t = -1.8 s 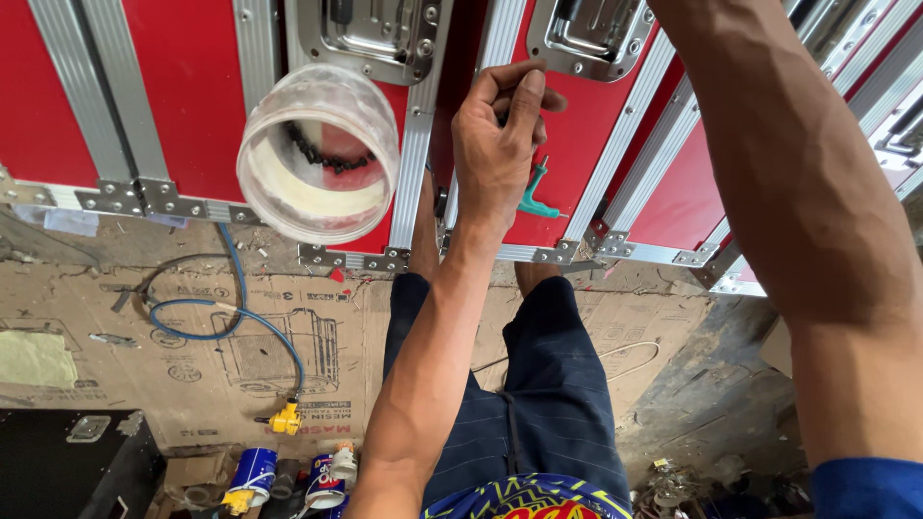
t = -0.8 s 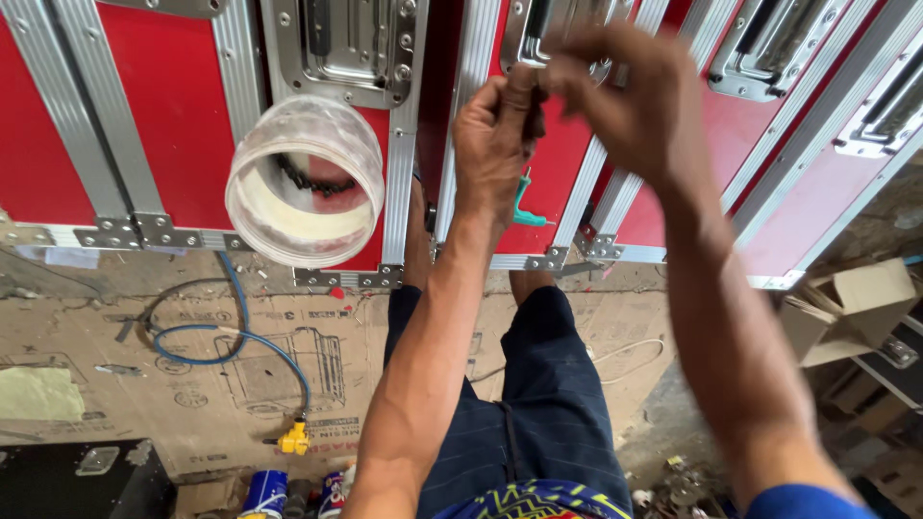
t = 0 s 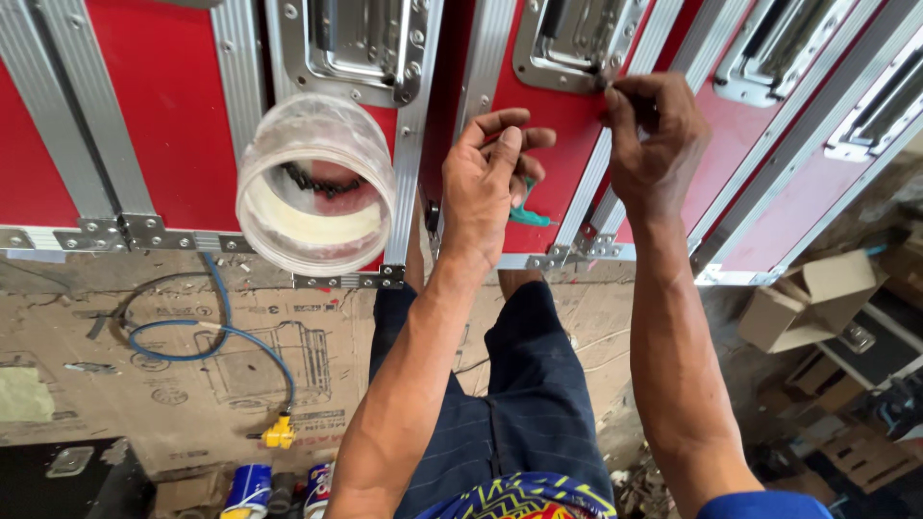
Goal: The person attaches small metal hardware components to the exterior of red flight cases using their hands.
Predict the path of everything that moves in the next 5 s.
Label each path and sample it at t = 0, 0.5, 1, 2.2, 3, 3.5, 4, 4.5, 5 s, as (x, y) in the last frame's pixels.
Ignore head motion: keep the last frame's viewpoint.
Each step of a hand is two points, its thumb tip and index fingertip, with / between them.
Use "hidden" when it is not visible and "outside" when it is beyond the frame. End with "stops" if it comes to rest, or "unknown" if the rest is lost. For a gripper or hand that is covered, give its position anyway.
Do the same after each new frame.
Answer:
clear plastic jar: (316, 185) (316, 185) (316, 185) (316, 185) (279, 234) hidden hidden hidden hidden
bunch of small black screws: (325, 185) (325, 185) (325, 185) (325, 185) (292, 223) hidden hidden hidden hidden
left hand: (515, 127)/(525, 116) (521, 137)/(535, 119) (538, 108)/(550, 105) (311, 280)/(347, 234) (246, 257)/(224, 230) unknown
right hand: (615, 87)/(622, 91) (609, 81)/(625, 99) (608, 82)/(619, 94) (538, 63)/(537, 58) (516, 52)/(536, 56) (520, 69)/(542, 68) (517, 57)/(550, 95) (518, 83)/(543, 99) (509, 74)/(543, 98)

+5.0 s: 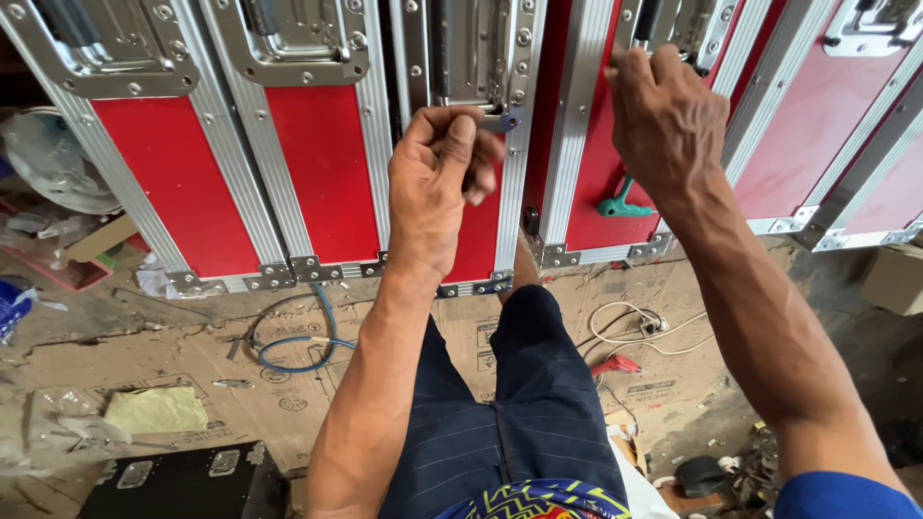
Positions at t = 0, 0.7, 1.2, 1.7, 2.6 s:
left hand: (470, 124)/(485, 117) (501, 92)/(510, 107) (510, 49)/(519, 85) (426, 24)/(436, 19) outside
right hand: (604, 75)/(638, 91) (599, 64)/(638, 80) (535, 69)/(534, 56) outside outside

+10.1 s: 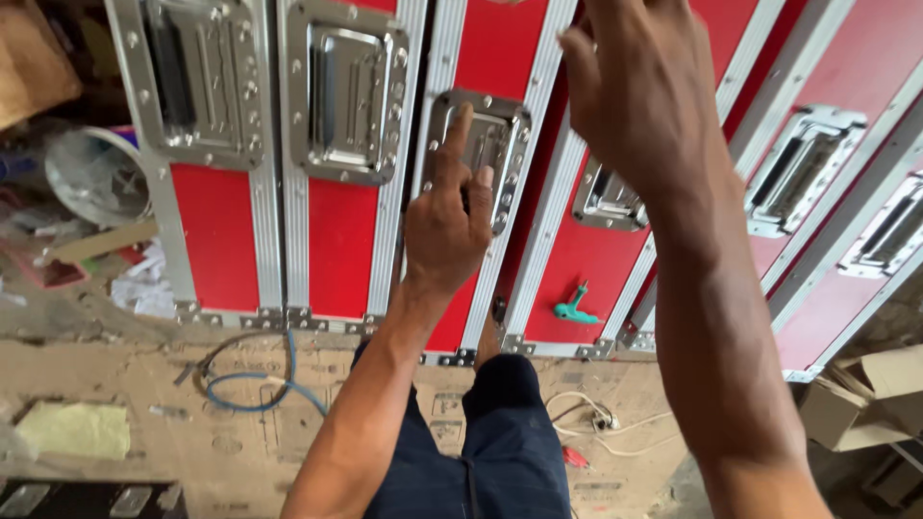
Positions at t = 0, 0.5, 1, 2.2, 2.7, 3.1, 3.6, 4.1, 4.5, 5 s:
clear plastic jar: hidden (540, 68) (336, 287) hidden hidden hidden hidden hidden hidden hidden
bunch of small black screws: hidden (436, 197) hidden hidden (179, 272) (277, 277) (393, 282) (397, 279) (354, 261) (346, 255)
left hand: (485, 164)/(462, 110) (411, 160)/(445, 159) (305, 199)/(354, 179) (78, 219)/(128, 274) (150, 242)/(174, 246) (259, 242)/(299, 234) (383, 257)/(403, 242) (418, 269)/(432, 255) (384, 258)/(389, 257) (375, 253)/(383, 255)
right hand: (591, 37)/(597, 17) (531, 149)/(533, 140) (435, 331)/(419, 294) unknown

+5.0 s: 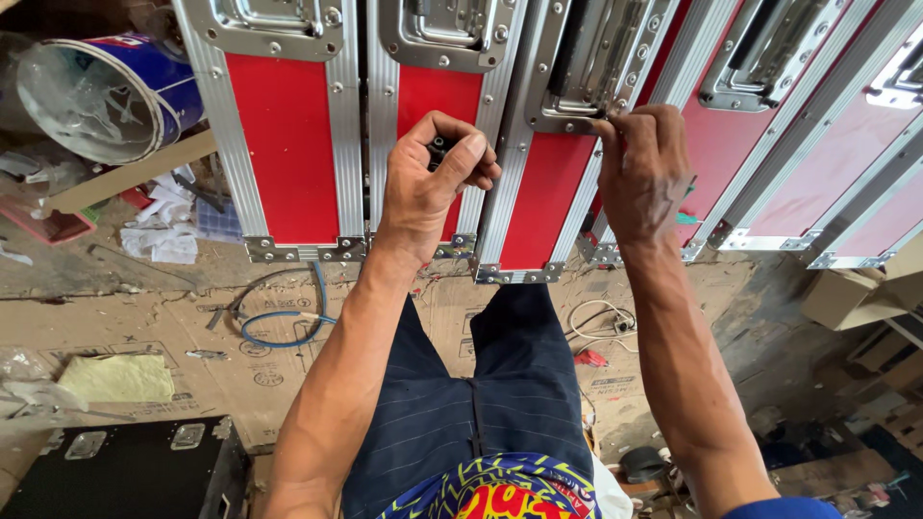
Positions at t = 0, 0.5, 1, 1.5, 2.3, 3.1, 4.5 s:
bunch of small black screws: (438, 150) (475, 153) (486, 156) (482, 160) (465, 158) (475, 160) (461, 182)
left hand: (478, 142)/(479, 147) (515, 143)/(514, 151) (525, 144)/(524, 155) (519, 146)/(519, 159) (505, 144)/(503, 156) (518, 146)/(526, 149) (449, 142)/(491, 130)
right hand: (598, 119)/(620, 128) (590, 119)/(619, 141) (599, 129)/(613, 136) (594, 126)/(615, 144) (602, 122)/(621, 137) (604, 119)/(617, 133) (536, 128)/(543, 121)

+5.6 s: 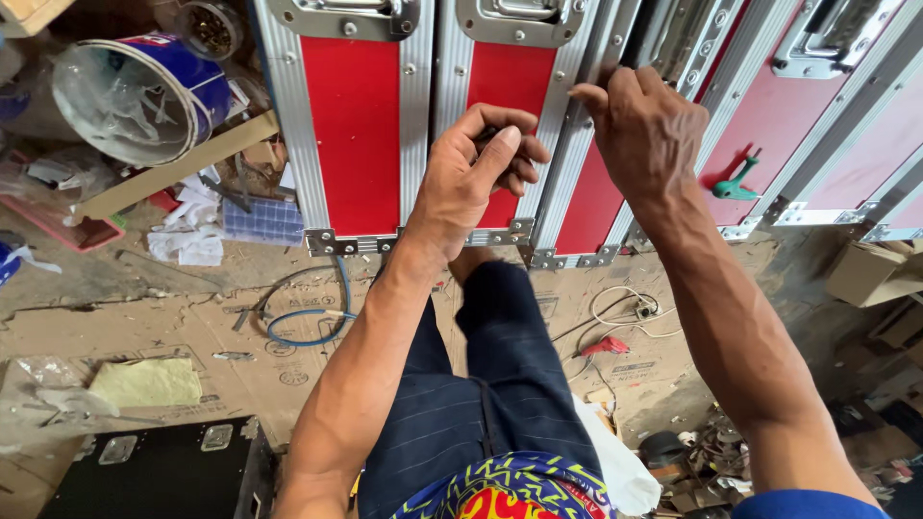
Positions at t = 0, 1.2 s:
bunch of small black screws: (487, 141) (464, 157)
left hand: (512, 130)/(532, 129) (502, 141)/(509, 141)
right hand: (583, 88)/(619, 108) (581, 68)/(609, 82)

